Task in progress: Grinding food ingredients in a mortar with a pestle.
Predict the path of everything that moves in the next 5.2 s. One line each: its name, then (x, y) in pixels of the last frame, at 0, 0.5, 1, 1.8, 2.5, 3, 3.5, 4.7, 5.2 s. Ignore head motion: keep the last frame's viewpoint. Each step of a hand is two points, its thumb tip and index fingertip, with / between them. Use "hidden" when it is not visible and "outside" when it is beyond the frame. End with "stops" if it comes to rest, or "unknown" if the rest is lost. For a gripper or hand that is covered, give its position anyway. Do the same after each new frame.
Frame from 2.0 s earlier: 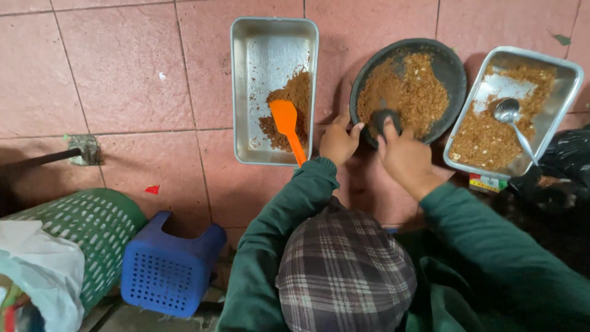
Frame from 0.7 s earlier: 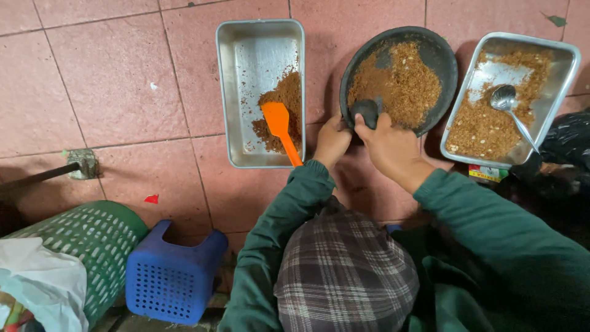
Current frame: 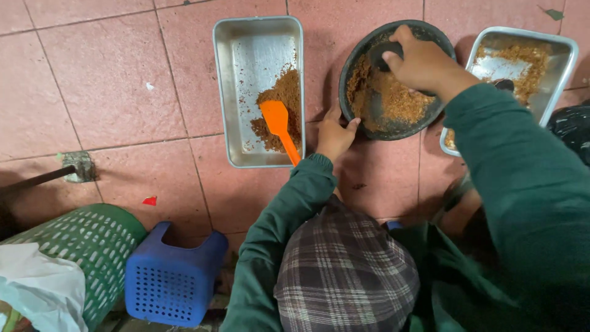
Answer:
dark stone pestle: (387, 55) (371, 75) (381, 85) (387, 80) (376, 106) (378, 121) (374, 104) (367, 73) (381, 113)
right hand: (387, 56)/(394, 39) (371, 85)/(378, 67) (382, 82)/(392, 66) (386, 78)/(396, 69) (371, 124)/(377, 99) (375, 131)/(384, 108) (370, 116)/(377, 94) (367, 86)/(376, 63) (378, 122)/(387, 103)

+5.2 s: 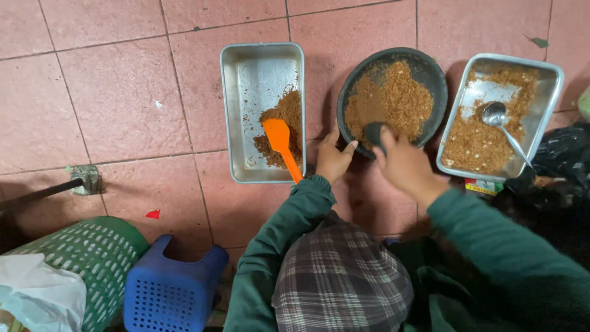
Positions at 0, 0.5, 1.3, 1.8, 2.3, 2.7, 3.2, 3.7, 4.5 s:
dark stone pestle: (377, 135) (369, 113) (383, 78) (420, 77) (371, 117) (368, 123) (369, 126) (369, 127) (371, 115)
right hand: (374, 143)/(383, 126) (368, 128)/(375, 110) (382, 79)/(389, 64) (419, 70)/(428, 64) (370, 131)/(377, 111) (366, 143)/(373, 122) (365, 144)/(370, 122) (367, 146)/(374, 127) (373, 122)/(380, 109)

